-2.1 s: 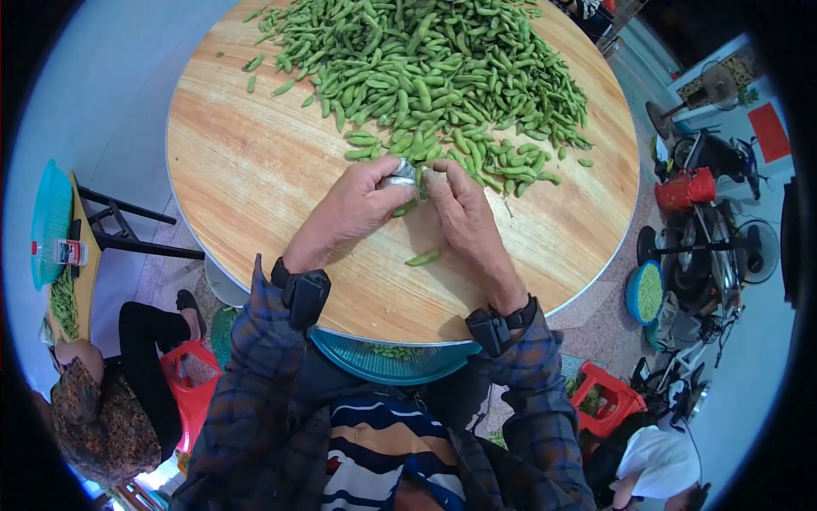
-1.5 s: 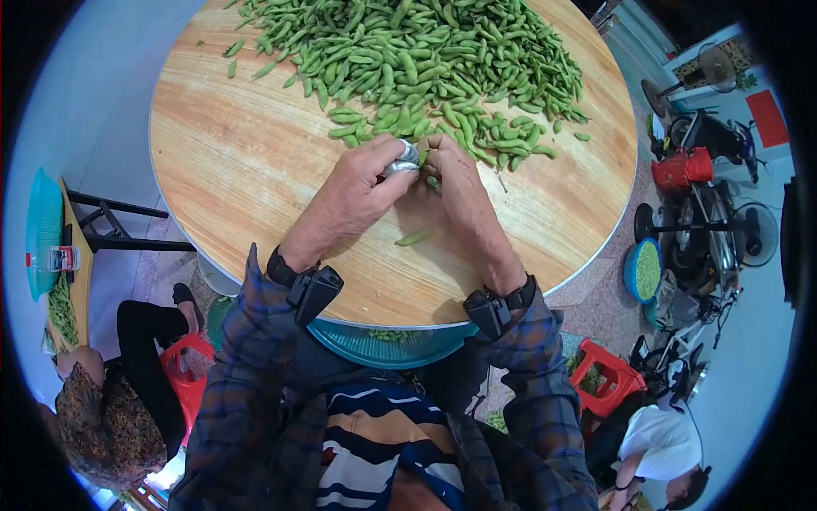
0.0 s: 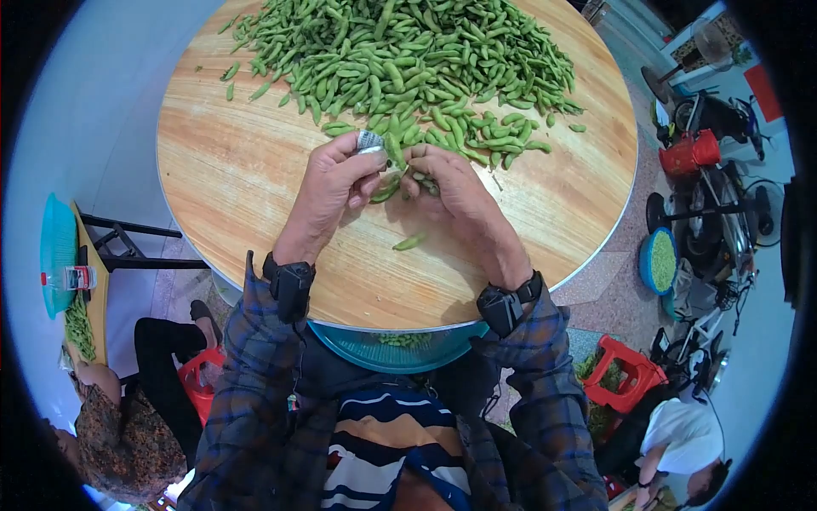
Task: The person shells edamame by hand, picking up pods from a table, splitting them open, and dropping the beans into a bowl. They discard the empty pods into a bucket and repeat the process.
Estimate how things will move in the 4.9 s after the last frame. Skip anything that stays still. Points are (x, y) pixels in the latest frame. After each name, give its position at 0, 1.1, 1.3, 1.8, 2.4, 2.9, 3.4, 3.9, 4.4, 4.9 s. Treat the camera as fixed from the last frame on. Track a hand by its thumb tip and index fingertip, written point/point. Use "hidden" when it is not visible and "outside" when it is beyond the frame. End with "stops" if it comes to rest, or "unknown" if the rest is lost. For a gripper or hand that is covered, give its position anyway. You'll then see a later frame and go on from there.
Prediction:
green edamame pod: (396, 152) (383, 151) (380, 153) (382, 153) (227, 263) hidden hidden hidden hidden hidden
empty green edamame pod: (410, 241) (410, 241) (410, 241) (406, 240) (247, 261) hidden hidden hidden hidden hidden
handful of shelled beans: (426, 184) (421, 345) hidden hidden hidden hidden hidden hidden hidden hidden
left hand: (383, 153)/(382, 157) (375, 152)/(372, 160) (375, 152)/(370, 163) (376, 157)/(372, 163) (222, 272)/(226, 274) (197, 290)/(199, 288) (213, 243)/(219, 231) (411, 178)/(417, 181) (412, 173)/(417, 173) (417, 176)/(423, 174)
right hand: (412, 161)/(399, 168) (457, 308)/(404, 318) (444, 330)/(397, 328) (418, 256)/(413, 234) (245, 275)/(245, 259) (332, 266)/(330, 246) (440, 185)/(448, 174) (435, 189)/(437, 171) stops

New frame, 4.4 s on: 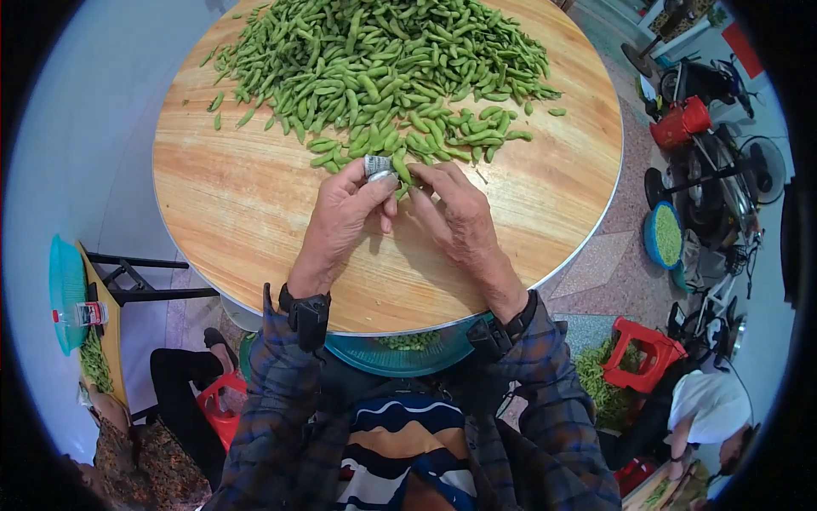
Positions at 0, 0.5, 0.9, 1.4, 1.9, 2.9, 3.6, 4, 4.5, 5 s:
green edamame pod: (402, 169) (406, 171) (405, 174) (407, 173) (406, 174) (404, 180) (405, 189) (403, 185) (409, 188) (411, 199)
left hand: (391, 177)/(397, 176) (397, 179)/(403, 177) (397, 181)/(400, 181) (398, 181)/(403, 181) (397, 182)/(403, 181) (395, 184)/(399, 185) (388, 185)/(397, 185) (387, 184)/(396, 183) (401, 192)/(403, 198) (399, 197)/(405, 199)
right hand: (415, 195)/(416, 168) (419, 192)/(419, 172) (415, 198)/(414, 179) (416, 195)/(414, 174) (417, 195)/(417, 173) (416, 197)/(405, 187) (422, 190)/(405, 191) (418, 192)/(404, 184) (419, 192)/(411, 175) (414, 192)/(405, 185)

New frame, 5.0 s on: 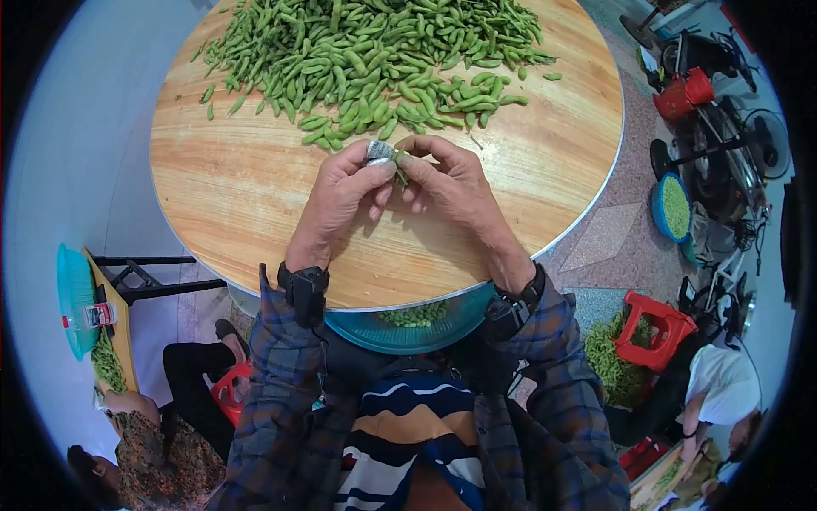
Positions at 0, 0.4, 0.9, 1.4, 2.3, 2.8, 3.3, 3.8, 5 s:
handful of shelled beans: hidden hidden hidden (412, 160) (427, 158) (416, 183) (418, 175) (424, 176) (418, 181)
left hand: (389, 165)/(395, 167) (380, 155)/(387, 160) (370, 151)/(380, 152) (370, 150)/(379, 151) (377, 151)/(384, 156) (379, 150)/(382, 154) (389, 155)/(390, 160) (393, 159)/(396, 164) (380, 151)/(387, 156)
right hand: (404, 159)/(395, 153) (410, 152)/(403, 146) (408, 155)/(402, 146) (416, 153)/(405, 146) (434, 144)/(418, 151) (405, 155)/(397, 165) (411, 152)/(403, 157) (413, 156)/(408, 158) (408, 160)/(402, 165)

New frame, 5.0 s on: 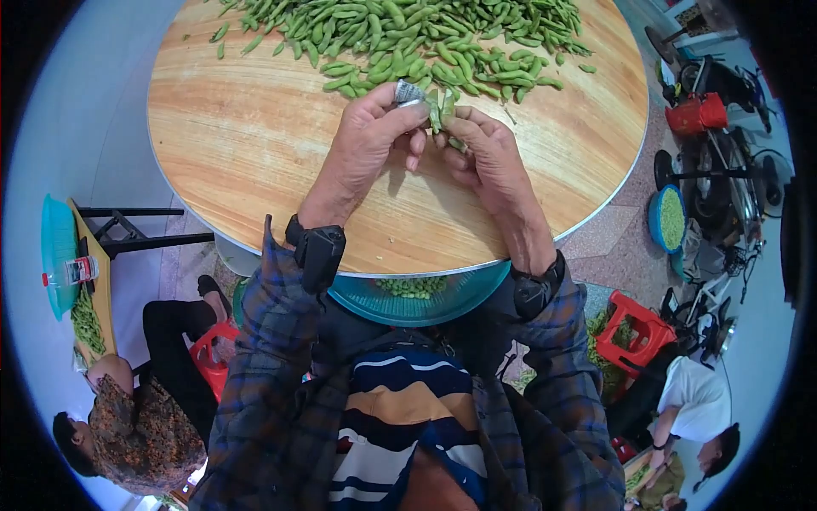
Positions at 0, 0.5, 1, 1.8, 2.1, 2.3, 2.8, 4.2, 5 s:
green edamame pod: (439, 110) (419, 109) (406, 207) (354, 227) (354, 227) (354, 227) hidden hidden hidden
handful of shelled beans: (456, 143) (458, 131) (479, 167) (306, 297) (323, 308) (359, 301) hidden hidden hidden
left hand: (423, 105)/(428, 112) (405, 95)/(410, 104) (397, 205)/(402, 192) (288, 336)/(282, 327) (282, 330)/(281, 327) (287, 326)/(285, 320) (404, 241)/(410, 226) (292, 185)/(292, 172) (335, 196)/(347, 194)
right hand: (449, 119)/(440, 124) (463, 114)/(439, 113) (494, 139)/(467, 148) (308, 278)/(293, 278) (323, 289)/(312, 295) (364, 287)/(353, 288) (431, 294)/(425, 277) (409, 96)/(396, 73) (368, 191)/(354, 162)

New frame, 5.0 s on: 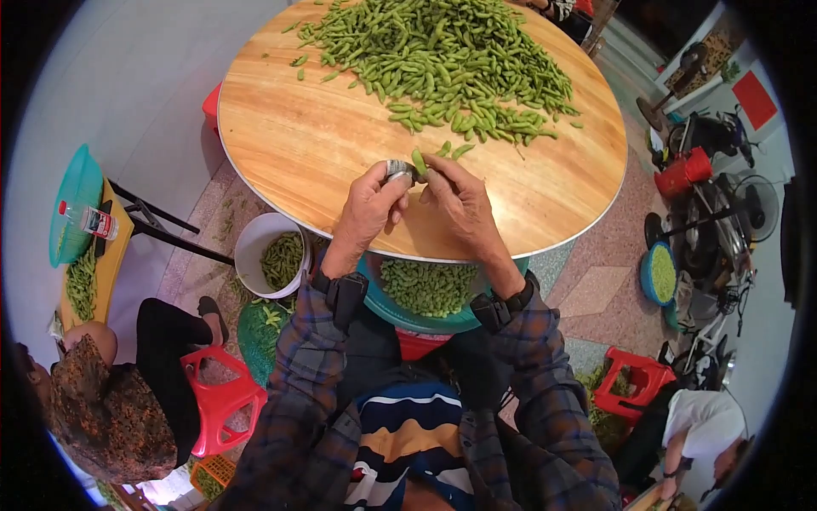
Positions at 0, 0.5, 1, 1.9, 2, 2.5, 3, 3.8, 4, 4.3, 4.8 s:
green edamame pod: (419, 164) (418, 177) (419, 180) (417, 180) (415, 181) (416, 187) (419, 193) (417, 190) (419, 192) (420, 196) (416, 189)
left hand: (406, 178)/(411, 181) (410, 186)/(411, 191) (410, 188)/(410, 195) (410, 186)/(407, 198) (409, 187)/(406, 198) (412, 193)/(407, 195) (413, 195)/(409, 205) (408, 188)/(407, 196) (413, 192)/(409, 202) (412, 194)/(407, 206) (409, 187)/(408, 196)
right hand: (431, 175)/(422, 157) (424, 196)/(424, 171) (424, 199)/(425, 173) (423, 197)/(423, 176) (422, 199)/(420, 176) (422, 187)/(420, 182) (426, 188)/(417, 188) (431, 190)/(428, 182) (425, 192)/(424, 187) (430, 187)/(421, 192) (433, 195)/(427, 194)

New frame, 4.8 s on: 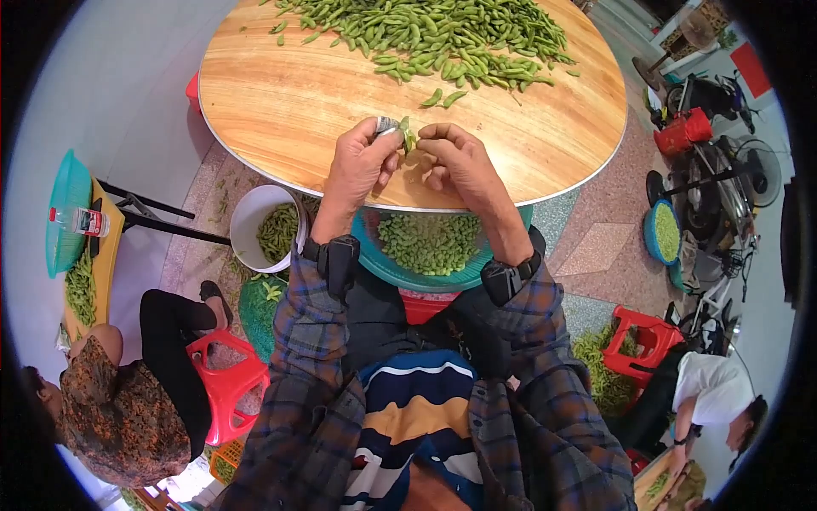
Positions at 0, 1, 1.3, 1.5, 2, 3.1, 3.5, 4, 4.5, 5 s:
green edamame pod: (407, 135) (407, 130) (410, 132) (408, 131) (406, 132) (404, 133) (377, 143) hidden hidden hidden
handful of shelled beans: hidden hidden hidden hidden hidden (452, 153) (447, 152) (471, 152) (458, 166) hidden
left hand: (399, 134)/(399, 144) (398, 135)/(398, 142) (398, 135)/(400, 143) (395, 133)/(399, 139) (394, 133)/(396, 141) (392, 134)/(395, 139) (362, 130)/(365, 128) (402, 162)/(401, 152) (222, 182)/(222, 172) (312, 125)/(308, 117)
right hand: (425, 141)/(420, 141) (418, 140)/(412, 153) (419, 139)/(411, 152) (420, 138)/(412, 150) (416, 133)/(412, 139) (457, 136)/(437, 141) (458, 131)/(436, 138) (479, 134)/(464, 136) (468, 143)/(447, 149) (461, 176)/(432, 188)

